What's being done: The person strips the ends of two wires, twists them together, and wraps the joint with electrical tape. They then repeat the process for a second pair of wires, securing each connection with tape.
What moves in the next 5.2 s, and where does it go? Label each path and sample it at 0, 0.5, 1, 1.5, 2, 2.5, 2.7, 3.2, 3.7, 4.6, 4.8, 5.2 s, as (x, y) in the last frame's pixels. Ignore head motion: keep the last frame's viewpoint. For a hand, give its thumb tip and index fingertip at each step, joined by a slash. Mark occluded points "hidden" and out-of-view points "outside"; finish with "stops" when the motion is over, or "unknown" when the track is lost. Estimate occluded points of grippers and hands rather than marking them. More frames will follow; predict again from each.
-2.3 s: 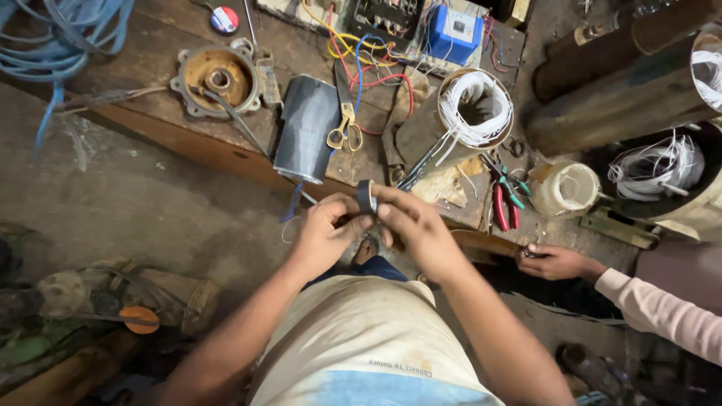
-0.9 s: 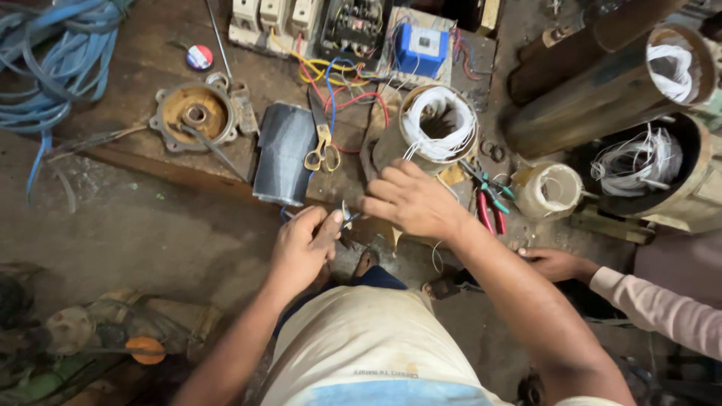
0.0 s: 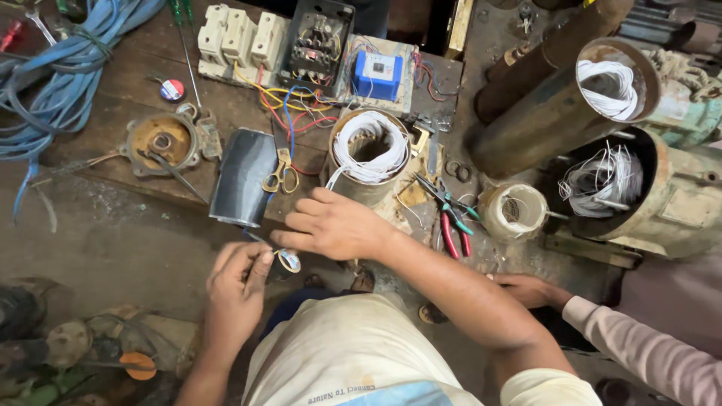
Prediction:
black electrical tape roll: (288, 261) (283, 269) (263, 245) (264, 261) (260, 228) (280, 252) (274, 254) (267, 224) (268, 221) (262, 213) stops
motor lead wires with taped joint: (274, 248) (283, 251) (274, 250) (268, 246) (274, 242) (274, 234) (276, 235) (283, 236) (284, 235) (282, 229) stops
left hand: (267, 252)/(264, 248) (285, 277)/(269, 256) (266, 240)/(260, 254) (252, 259)/(246, 245) (270, 229)/(255, 250) (261, 247)/(261, 235) (267, 257)/(261, 237) (276, 229)/(267, 249) (277, 246)/(274, 232) (277, 226)/(260, 242) (271, 220)/(260, 245) (268, 232)/(265, 217)
right hand: (302, 244)/(284, 232) (299, 251)/(290, 241) (283, 256)/(280, 245) (283, 245)/(277, 232) (287, 246)/(283, 236) (290, 238)/(280, 222) (289, 238)/(282, 226) (295, 240)/(291, 231) (295, 237)/(290, 228) (288, 236)/(289, 223) (289, 233)/(292, 218) (292, 231)/(290, 216)

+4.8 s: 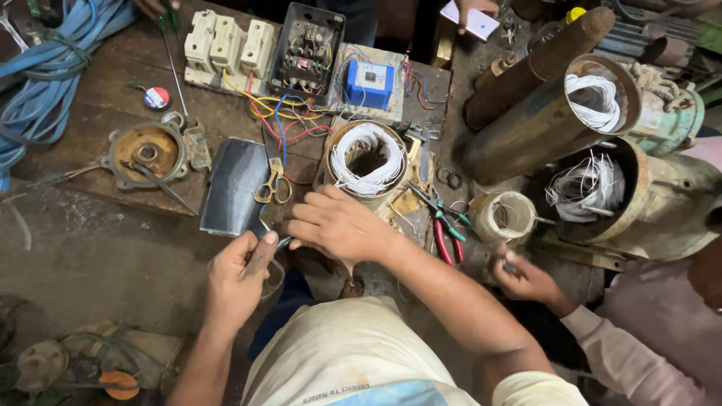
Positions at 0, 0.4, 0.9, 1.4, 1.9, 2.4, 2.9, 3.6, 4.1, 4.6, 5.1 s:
black electrical tape roll: (262, 229) (270, 230) (284, 258) (277, 237) (276, 232) (283, 229) (285, 241) (283, 245) (275, 224) (284, 233) (295, 245)
motor lead wires with taped joint: (283, 242) (285, 241) (283, 238) (303, 230) (310, 228) (300, 247) (293, 238) (291, 230) (301, 233) (307, 237) (319, 218)
left hand: (273, 237)/(262, 262) (271, 249)/(269, 235) (275, 258)/(271, 234) (289, 253)/(271, 257) (290, 245)/(277, 255) (288, 237)/(275, 253) (276, 247)/(272, 232) (274, 250)/(273, 236) (285, 235)/(271, 247) (289, 236)/(292, 252) (284, 250)/(280, 238)
right hand: (294, 251)/(296, 235) (297, 249)/(295, 233) (296, 243)/(286, 229) (395, 180)/(397, 163) (355, 231)/(352, 207) (322, 246)/(306, 235) (304, 247)/(293, 228) (288, 238)/(301, 233) (327, 235)/(329, 223) (315, 247)/(306, 240) (307, 236)/(305, 251)

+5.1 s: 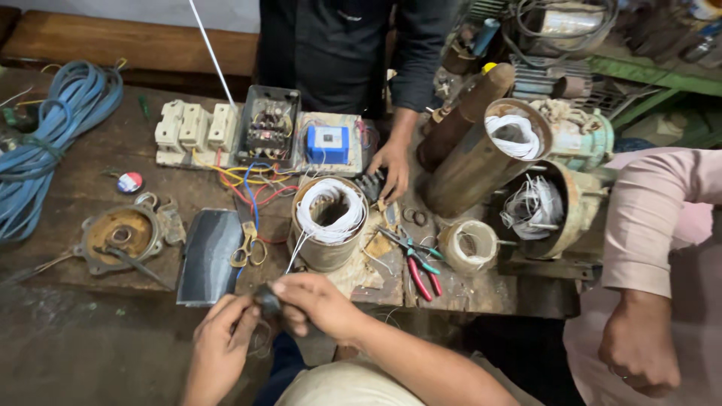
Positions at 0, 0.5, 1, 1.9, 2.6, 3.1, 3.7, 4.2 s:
black electrical tape roll: (267, 300) (256, 283) (258, 283) (253, 277) (253, 269) (258, 266) (265, 262) (259, 256)
motor lead wires with taped joint: (288, 271) (279, 279) (281, 282) (279, 276) (287, 248) (284, 267) (279, 266) (275, 265)
left hand: (257, 307)/(253, 296) (266, 299)/(252, 301) (269, 296)/(257, 305) (269, 261)/(260, 275) (268, 244)/(261, 258) (271, 277)/(275, 290) (269, 274)/(257, 287) (265, 258)/(249, 275)
right hand: (277, 289)/(277, 304) (448, 195)/(403, 179) (424, 213)/(381, 206) (282, 296)/(284, 294) (254, 268)/(249, 274) (278, 288)/(272, 276) (291, 269)/(282, 260) (299, 264)/(276, 250)

